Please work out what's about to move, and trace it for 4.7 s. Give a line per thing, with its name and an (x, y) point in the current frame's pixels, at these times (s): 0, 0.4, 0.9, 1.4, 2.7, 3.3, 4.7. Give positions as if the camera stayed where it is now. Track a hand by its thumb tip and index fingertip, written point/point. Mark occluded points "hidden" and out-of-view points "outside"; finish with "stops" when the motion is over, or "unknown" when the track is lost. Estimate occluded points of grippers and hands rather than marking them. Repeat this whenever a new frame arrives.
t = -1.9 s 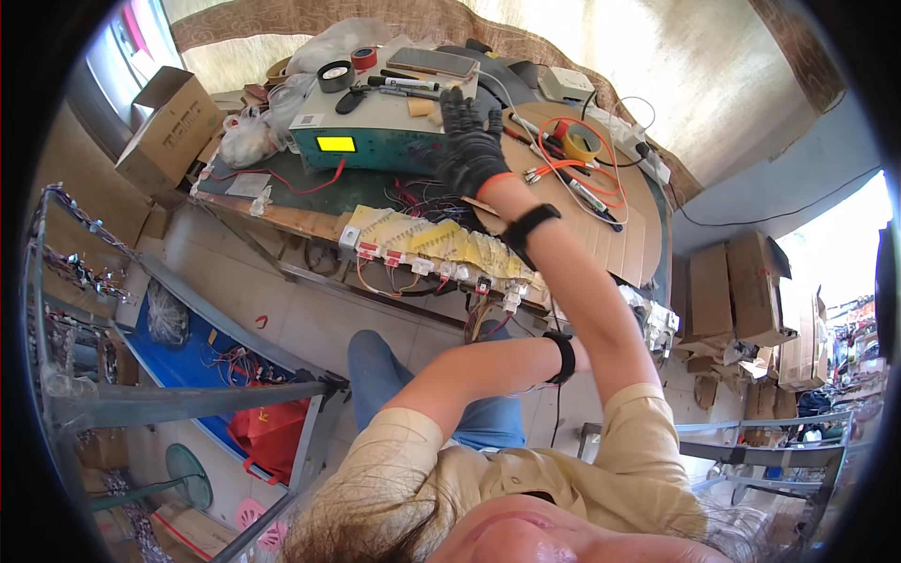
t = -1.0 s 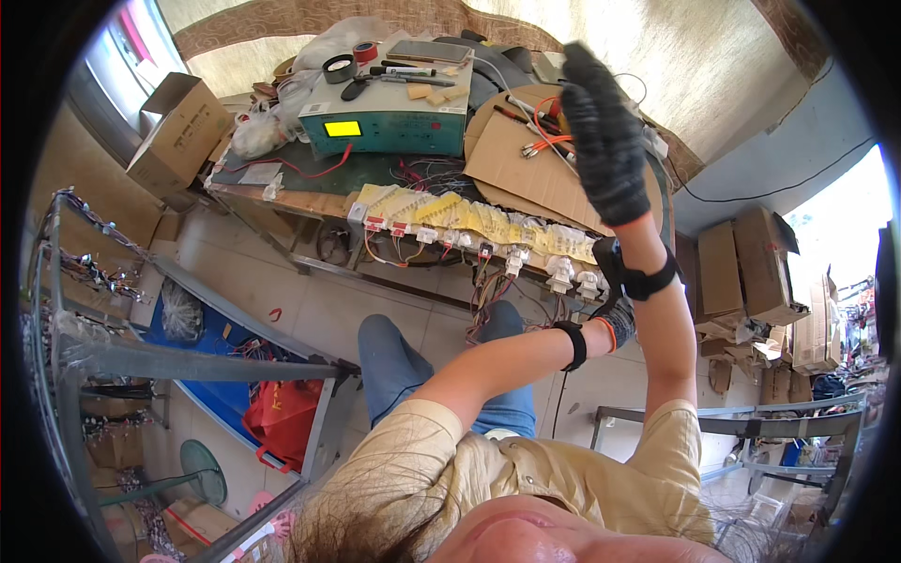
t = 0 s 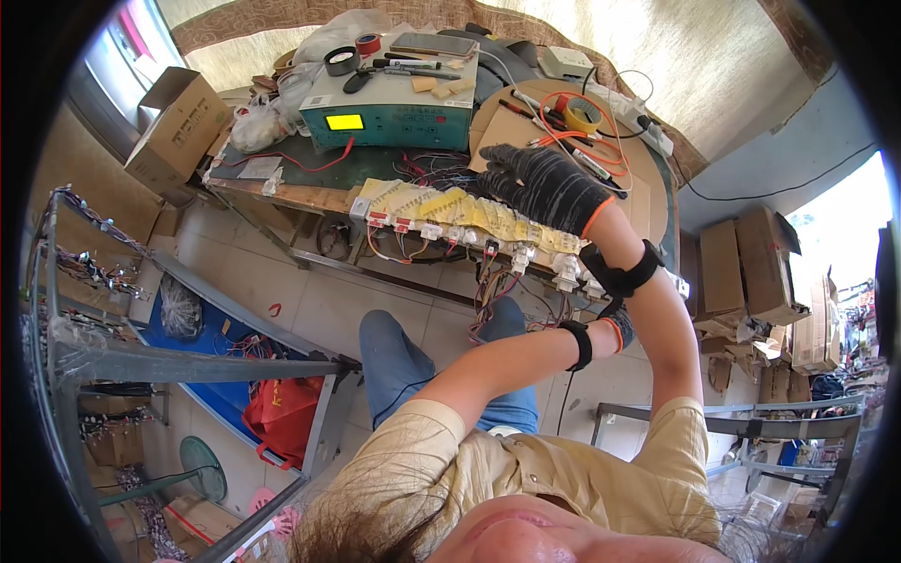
left hand: (635, 323)/(637, 309) (629, 327)/(633, 316) (626, 330)/(630, 321) (538, 418)/(563, 407) (511, 327)/(520, 312) (538, 330)/(555, 298) unknown
right hand: (490, 182)/(490, 153) (487, 197)/(485, 172) (479, 197)/(478, 172) (524, 345)/(524, 287) (663, 321)/(665, 324) (666, 323)/(668, 327) (808, 249)/(811, 239)

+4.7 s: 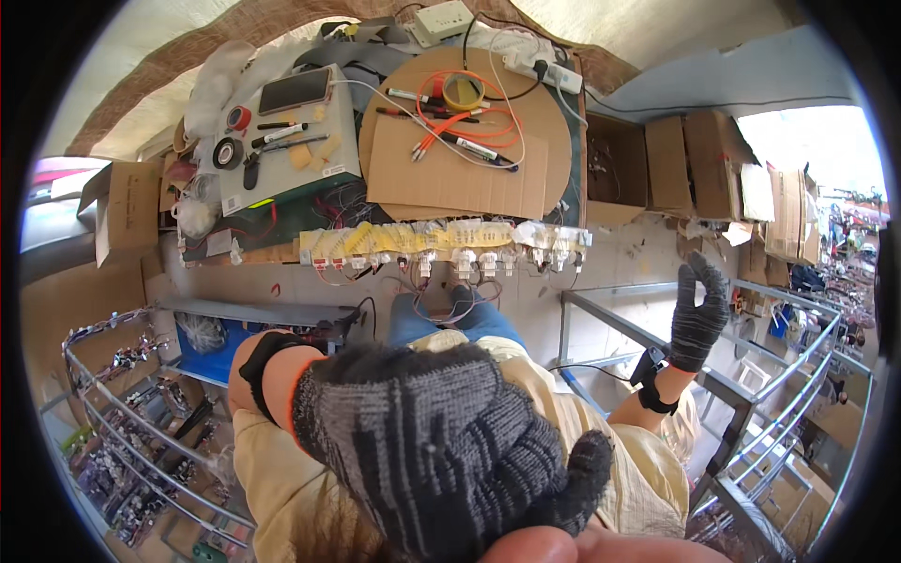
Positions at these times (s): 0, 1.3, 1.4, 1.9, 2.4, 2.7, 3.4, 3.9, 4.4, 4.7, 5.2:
round brown cardboard sheet: (465, 141) (461, 156) (469, 153) (470, 148) (476, 168) (470, 185) (464, 218) (460, 217) (461, 231) stops
left hand: (524, 470)/(605, 464) (377, 211)/(373, 201) (376, 195)/(375, 192) (376, 199)/(364, 195) (386, 230)/(379, 228) (382, 253)/(376, 253) (380, 295)/(372, 288) (386, 295)/(373, 284) (347, 293)/(340, 275) (345, 237)/(337, 207) (272, 143)/(275, 127)
right hand: (685, 270)/(693, 259) (562, 179)/(571, 187) (565, 176)/(575, 185) (560, 178)/(571, 175) (570, 190)/(579, 188) (564, 209)/(572, 204) (559, 223)/(570, 218) (524, 156)/(535, 143) (542, 162)/(546, 144) (509, 122)/(505, 100) (536, 159)/(527, 137)

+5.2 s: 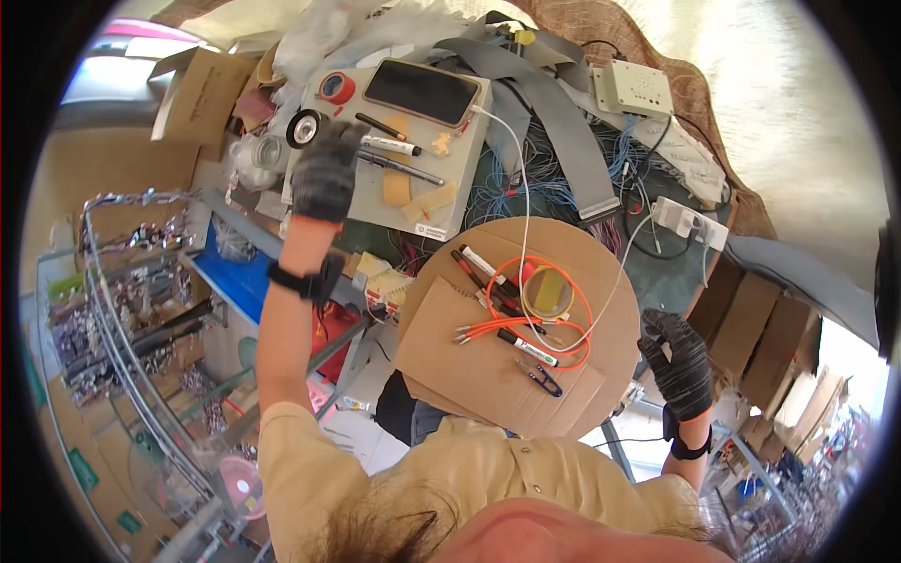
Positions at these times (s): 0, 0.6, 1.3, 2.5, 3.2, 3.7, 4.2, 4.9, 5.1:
red and black probe pen: (474, 276) (474, 276) (474, 276) (654, 440) (693, 263) (674, 232) (673, 239) (628, 260) (628, 256)
gray ribbon cable with connector: (580, 162) (580, 162) (580, 162) (580, 162) (594, 178) (599, 182) (600, 183) (591, 173) (595, 170)
left hand: (352, 152)/(363, 130) (357, 110)/(374, 101) (420, 297)/(437, 285) (522, 369)/(543, 338) (577, 219)/(579, 197) (577, 226)/(586, 203) (573, 223)/(586, 200) (587, 215)/(590, 192) (592, 216)/(594, 194)
right hand: (644, 346)/(650, 316) (580, 415)/(597, 387) (547, 384)/(559, 370) (643, 396)/(651, 381) (656, 255)/(655, 239) (633, 240)/(623, 224) (656, 229)/(642, 213) (631, 228)/(616, 208) (627, 221)/(620, 209)

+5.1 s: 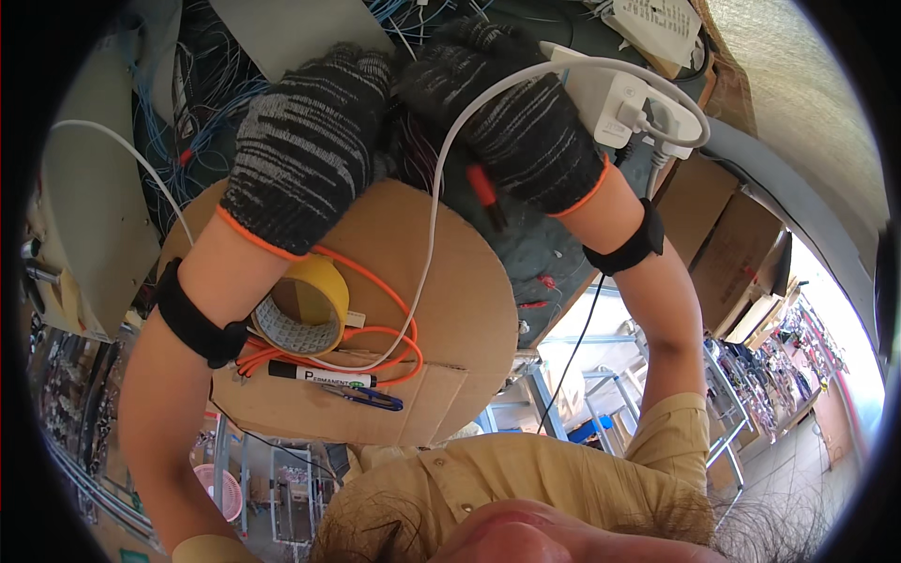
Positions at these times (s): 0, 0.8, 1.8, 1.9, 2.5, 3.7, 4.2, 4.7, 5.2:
red and black probe pen: (480, 183) (431, 143) (590, 120) (594, 113) (564, 128) (570, 88) (613, 163) (547, 119) (442, 120)
gray ribbon cable with connector: (324, 28) (307, 17) (345, 61) (350, 61) hidden (347, 64) (334, 71) (373, 89) (362, 125)
left hand: (377, 122)/(377, 73) (374, 113)/(371, 63) (330, 152)/(344, 92) (334, 153)/(349, 92) unknown
right hand: (456, 120)/(435, 96) (421, 107)/(410, 73) (461, 142)/(466, 104) (461, 137)/(466, 99) (446, 174)/(422, 133) (459, 138)/(438, 103) (490, 210)/(498, 187) (476, 200)/(477, 177) (440, 191)/(442, 177)

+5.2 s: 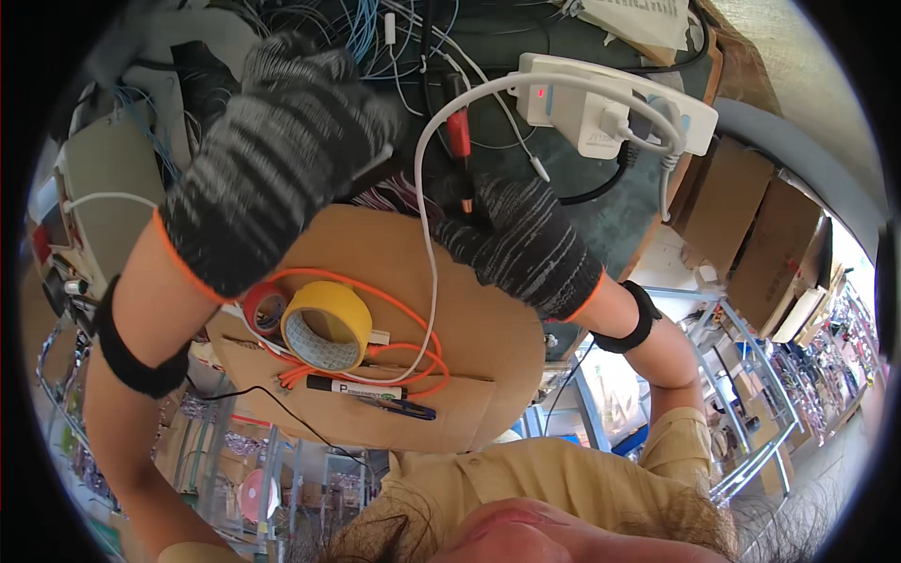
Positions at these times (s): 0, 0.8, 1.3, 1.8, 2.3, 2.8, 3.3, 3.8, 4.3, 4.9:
red and black probe pen: (459, 141) (624, 264) (612, 318) (594, 315) (517, 157) (521, 113) (516, 118) (514, 118) (547, 123) (495, 152)
gray ribbon cable with connector: (369, 162) (288, 198) (297, 206) (300, 203) (305, 195) stops
left hand: (350, 131)/(371, 105) (299, 288)/(310, 269) (308, 284)/(316, 271) (314, 275)/(322, 266) (329, 304)/(339, 250) (333, 317)/(351, 239) (322, 292)/(335, 259) (322, 299)/(344, 253) (326, 312)/(330, 254) (319, 302)/(328, 257)
right hand: (448, 217)/(449, 203) (513, 249)/(506, 263) (530, 310)/(508, 270) (500, 292)/(468, 264) (439, 210)/(411, 168) (419, 193)/(400, 155) (413, 195)/(389, 166) (423, 200)/(399, 169) (437, 186)/(441, 153) (416, 222)/(392, 198)

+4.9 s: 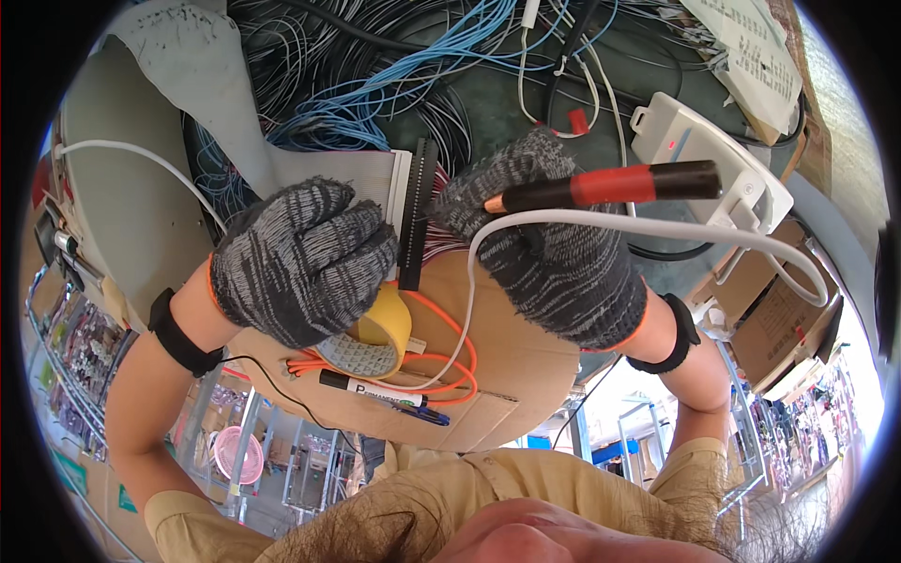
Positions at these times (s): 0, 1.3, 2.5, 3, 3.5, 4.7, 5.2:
red and black probe pen: (600, 187) (577, 188) (574, 188) (578, 182) (579, 185) (608, 154) (614, 146)
right hand: (488, 240)/(473, 212) (489, 259)/(459, 224) (463, 267)/(457, 232) (485, 267)/(449, 242) (485, 274)/(445, 245) (494, 248)/(463, 204) (499, 229)/(477, 193)

